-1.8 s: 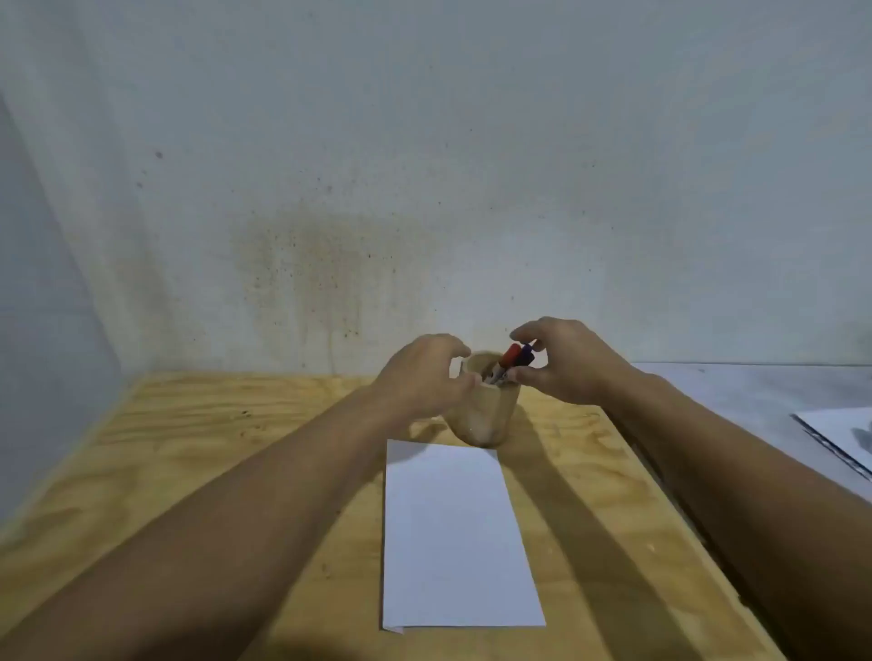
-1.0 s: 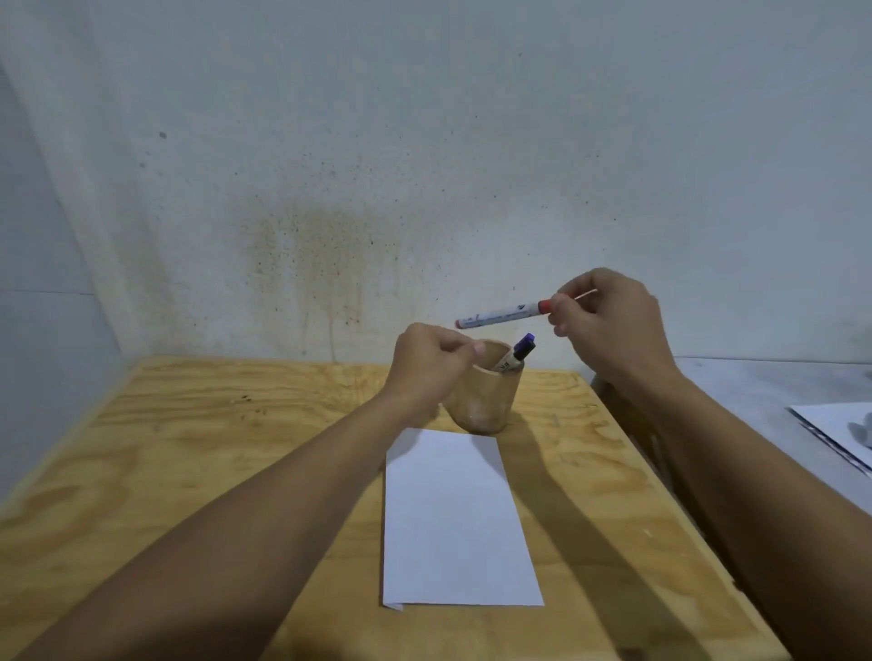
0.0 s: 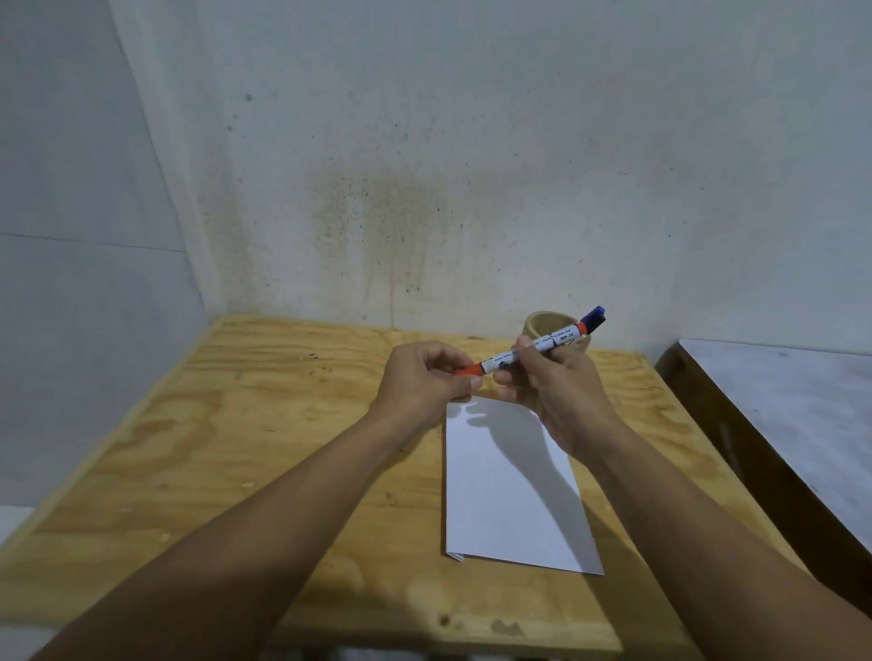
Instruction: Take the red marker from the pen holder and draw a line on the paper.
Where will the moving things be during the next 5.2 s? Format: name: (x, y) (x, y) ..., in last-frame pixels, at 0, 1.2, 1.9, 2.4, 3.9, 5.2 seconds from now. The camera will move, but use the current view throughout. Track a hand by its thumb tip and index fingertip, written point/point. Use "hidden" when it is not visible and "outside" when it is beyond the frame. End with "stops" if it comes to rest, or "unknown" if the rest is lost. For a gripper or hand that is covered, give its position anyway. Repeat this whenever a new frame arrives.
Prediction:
red marker: (526, 352) (521, 361) (497, 370) (493, 373) (534, 348) (565, 317)
red marker cap: (470, 371) (414, 393) (412, 386) (412, 386) (472, 358) (579, 297)
left hand: (479, 386)/(471, 370) (441, 397)/(430, 384) (468, 444)/(449, 407) (469, 444)/(449, 407) (462, 362)/(462, 360) (543, 340)/(542, 333)
right hand: (517, 340)/(506, 356) (476, 378)/(490, 375) (463, 389)/(473, 389) (458, 392)/(468, 393) (497, 347)/(500, 358) (562, 315)/(592, 308)

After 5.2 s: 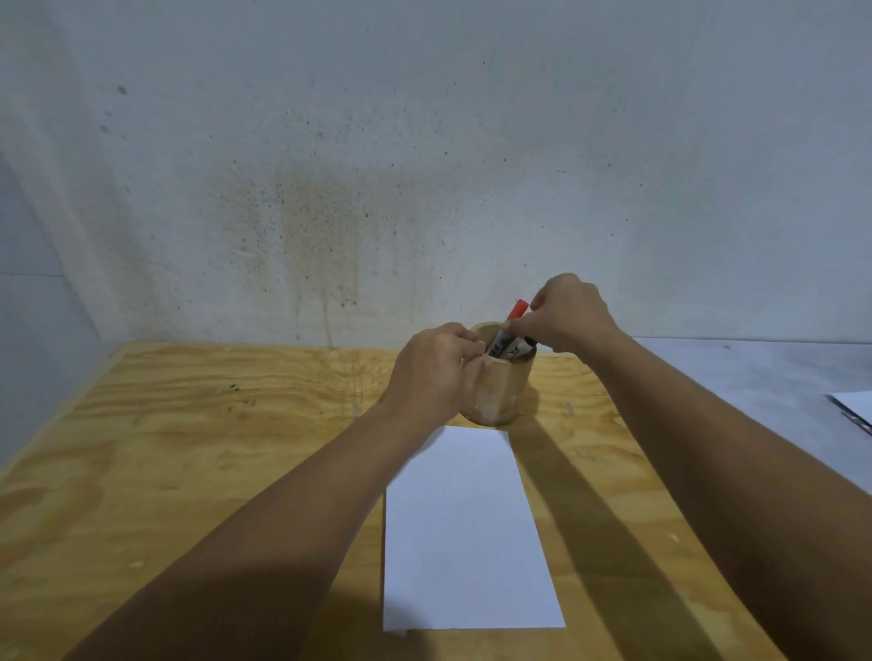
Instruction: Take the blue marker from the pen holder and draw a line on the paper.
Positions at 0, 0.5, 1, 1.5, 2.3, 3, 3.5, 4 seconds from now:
blue marker: hidden (541, 294) (519, 280) (495, 288) (522, 317) (465, 377) (452, 395) (451, 396)
red marker cap: (518, 311) (522, 328) stops
blue marker cap: hidden (579, 246) (562, 327) (473, 359) (360, 399) (349, 409) (341, 416) (342, 416)
left hand: (486, 357)/(485, 349) (486, 357)/(487, 347) (496, 302)/(499, 302) (480, 312)/(478, 311) (363, 407)/(360, 400) (388, 436)/(382, 423) (404, 467)/(391, 446) (405, 466)/(391, 442)
right hand: (507, 326)/(538, 316) (543, 244)/(579, 264) (543, 305)/(552, 301) (478, 274)/(479, 292) (488, 326)/(478, 342) (416, 404)/(419, 407) (411, 421)/(415, 424) (408, 417)/(412, 421)

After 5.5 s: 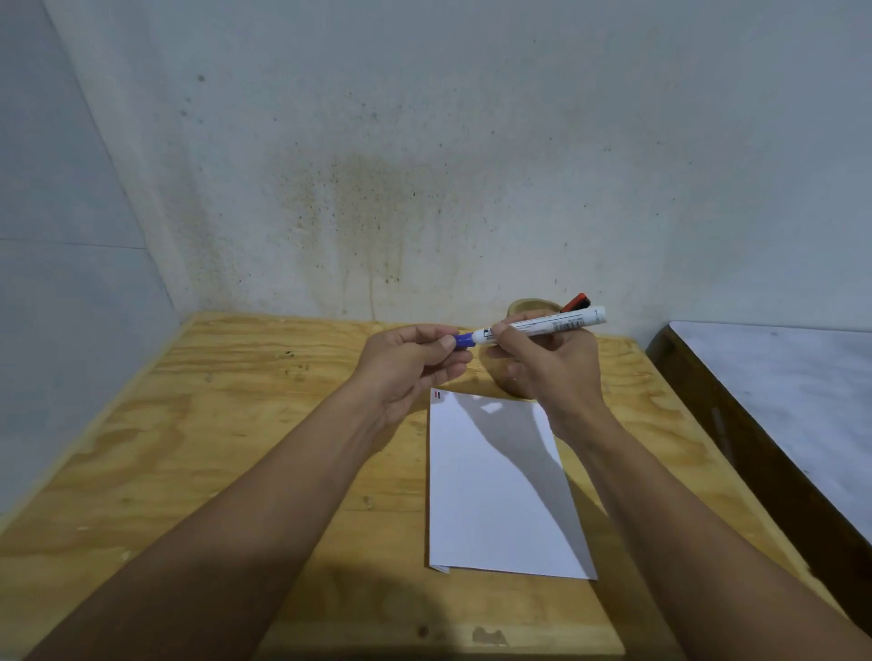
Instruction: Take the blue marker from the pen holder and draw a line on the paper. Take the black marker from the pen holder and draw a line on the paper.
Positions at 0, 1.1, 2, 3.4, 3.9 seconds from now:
blue marker: (535, 327) (558, 292) (559, 301) stops
black marker: (579, 305) (579, 305) (569, 307) (501, 293) (535, 293)
blue marker cap: (463, 341) (580, 258) (569, 291) stops
black marker cap: (580, 304) (580, 304) (577, 294) (442, 325) (411, 369)
left hand: (452, 345)/(457, 338) (522, 354)/(520, 323) (469, 348)/(518, 312) (449, 341)/(442, 330) (409, 370)/(403, 378)
right hand: (495, 326)/(503, 330) (561, 275)/(559, 256) (574, 310)/(579, 280) (492, 281)/(490, 294) (511, 293)/(505, 305)

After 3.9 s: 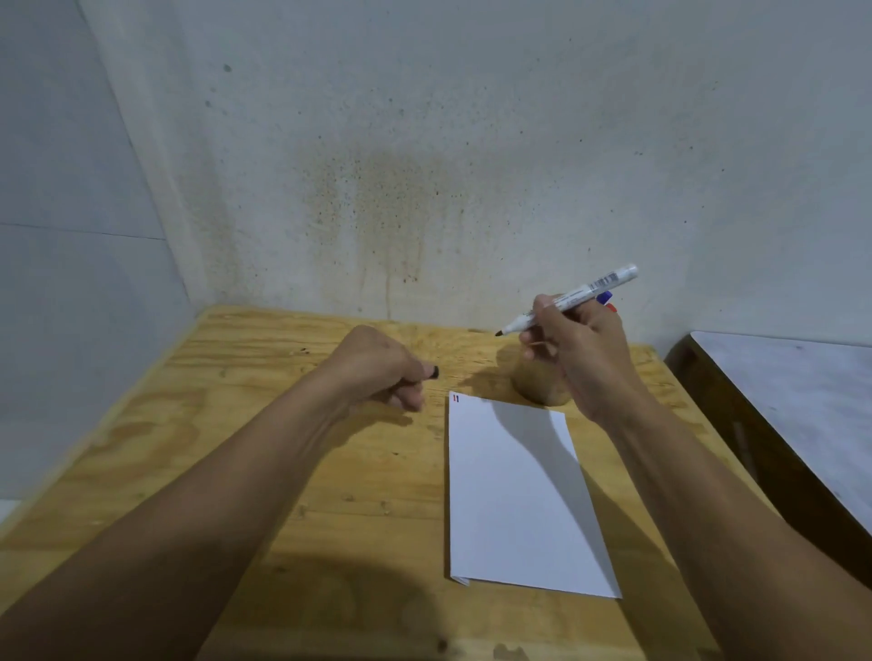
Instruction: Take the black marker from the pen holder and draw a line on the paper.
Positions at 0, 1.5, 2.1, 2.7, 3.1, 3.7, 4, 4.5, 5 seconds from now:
black marker: (568, 300) (508, 368) (510, 369) (528, 363) (538, 341) (590, 322) (606, 315) (690, 247) (629, 294)
black marker cap: (432, 372) hidden hidden (404, 388) (443, 358) (491, 344) (506, 343) (653, 326) (638, 262)
left hand: (429, 373)/(423, 381) (466, 433)/(450, 409) (466, 433)/(453, 409) (418, 392)/(416, 365) (431, 366)/(435, 353) (478, 349)/(479, 342) (492, 350)/(493, 343) (539, 340)/(527, 321) (527, 362)/(547, 328)
right hand: (538, 298)/(530, 310) (468, 387)/(475, 390) (467, 391)/(475, 395) (481, 374)/(491, 368) (497, 342)/(502, 339) (524, 322)/(527, 329) (530, 323)/(533, 322) (643, 258)/(627, 271) (623, 274)/(613, 247)

